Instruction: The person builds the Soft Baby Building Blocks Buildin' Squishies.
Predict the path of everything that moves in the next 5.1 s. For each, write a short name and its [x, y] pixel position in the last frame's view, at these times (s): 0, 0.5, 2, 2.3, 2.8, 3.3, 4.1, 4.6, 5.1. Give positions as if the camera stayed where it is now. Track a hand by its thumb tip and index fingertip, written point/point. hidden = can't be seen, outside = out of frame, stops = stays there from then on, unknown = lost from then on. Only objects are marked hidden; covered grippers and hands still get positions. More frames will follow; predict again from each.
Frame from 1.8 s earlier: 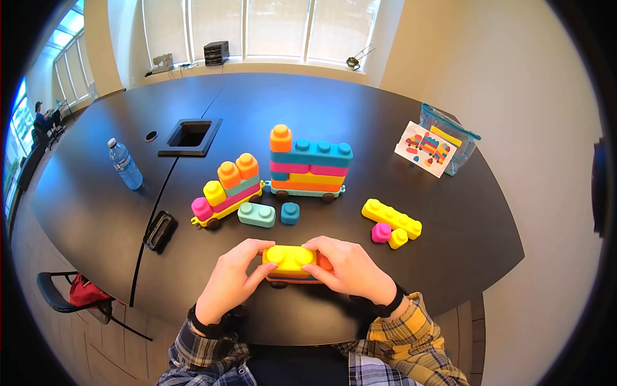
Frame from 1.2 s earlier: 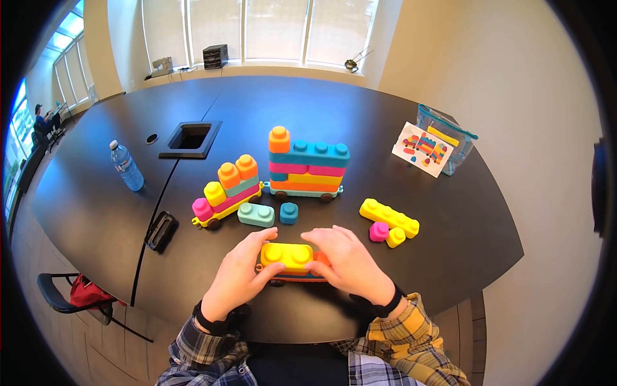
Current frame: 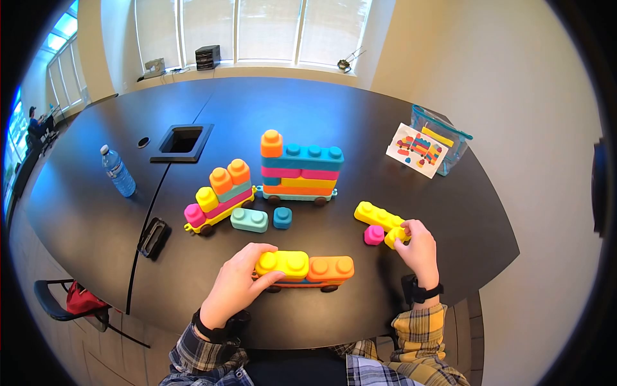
small yellow one-stud block: [395, 237] [323, 262] [320, 267] [320, 261] stops
small blue one-stud block: [282, 218] [282, 218] [287, 219] [306, 213] [348, 238] [349, 257] [344, 256] [338, 269] [338, 269]
left hand: [281, 272]/[273, 247] [281, 272]/[272, 247] [283, 215]/[281, 206] [300, 219]/[300, 203] [295, 273]/[295, 233] [278, 275]/[279, 248] [275, 269]/[275, 241] stops
right hand: [398, 236]/[403, 225] [332, 267]/[331, 249] [324, 270]/[323, 249] [325, 247]/[332, 209] [343, 252]/[347, 218] [346, 271]/[348, 241] [338, 271]/[341, 240] [388, 238]/[399, 215] [400, 230]/[405, 211]

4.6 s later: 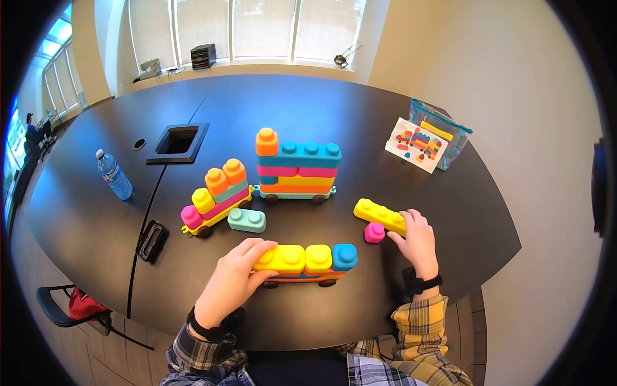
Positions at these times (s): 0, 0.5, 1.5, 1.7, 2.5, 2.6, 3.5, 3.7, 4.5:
yellow two-stud block: [280, 259] [281, 259] [280, 273] stops
long yellow four-stud block: [382, 216] [383, 211] [305, 251] [305, 251] [303, 253] [304, 253] [310, 262] [310, 264] [304, 262]
mint two-stud block: [247, 220] [247, 220] [247, 220] [247, 220] [246, 220] [246, 221] [308, 240] [308, 244] [305, 245]
left hand: [274, 272]/[273, 244] [275, 273]/[274, 243] [261, 262]/[261, 232] [261, 261]/[262, 233] [237, 225]/[241, 198] [238, 225]/[245, 202] [293, 253]/[300, 222] [293, 259]/[304, 232] [264, 268]/[261, 233]
right hand: [388, 235]/[399, 212] [400, 227]/[405, 207] [344, 258]/[340, 232] [343, 256]/[337, 235] [340, 258]/[336, 230] [339, 258]/[337, 230] [338, 258]/[336, 229] [338, 257]/[336, 228] [373, 241]/[376, 214]

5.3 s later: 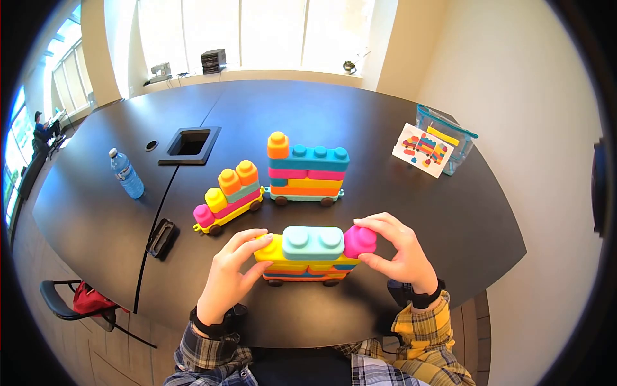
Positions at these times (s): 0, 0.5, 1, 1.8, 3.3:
yellow two-stud block: [288, 265] [288, 265] [298, 264] [374, 205] [362, 197]
small yellow one-stud block: [321, 266] [321, 266] [331, 265] [394, 217] [385, 211]
small blue one-stud block: [343, 267] [343, 267] [353, 267] [408, 226] [401, 223]
long yellow four-stud block: [310, 261] [310, 261] [321, 260] [390, 205] [383, 199]
mint two-stud block: [313, 242] [313, 242] [327, 242] [401, 188] [393, 182]
small pink one-stud block: [360, 241] [358, 243] [371, 243] [427, 206] [419, 202]
orange toy wagon with stacked blocks: [305, 277] [305, 277] [313, 275] [382, 228] [369, 220]
left hand: [269, 261]/[271, 235] [266, 261]/[270, 235] [282, 263]/[271, 251] [360, 204]/[359, 180] [241, 205]/[230, 166]
right hand: [359, 255]/[357, 219] [354, 259]/[350, 220] [349, 274]/[346, 246] [400, 236]/[404, 222] [393, 234]/[400, 221]

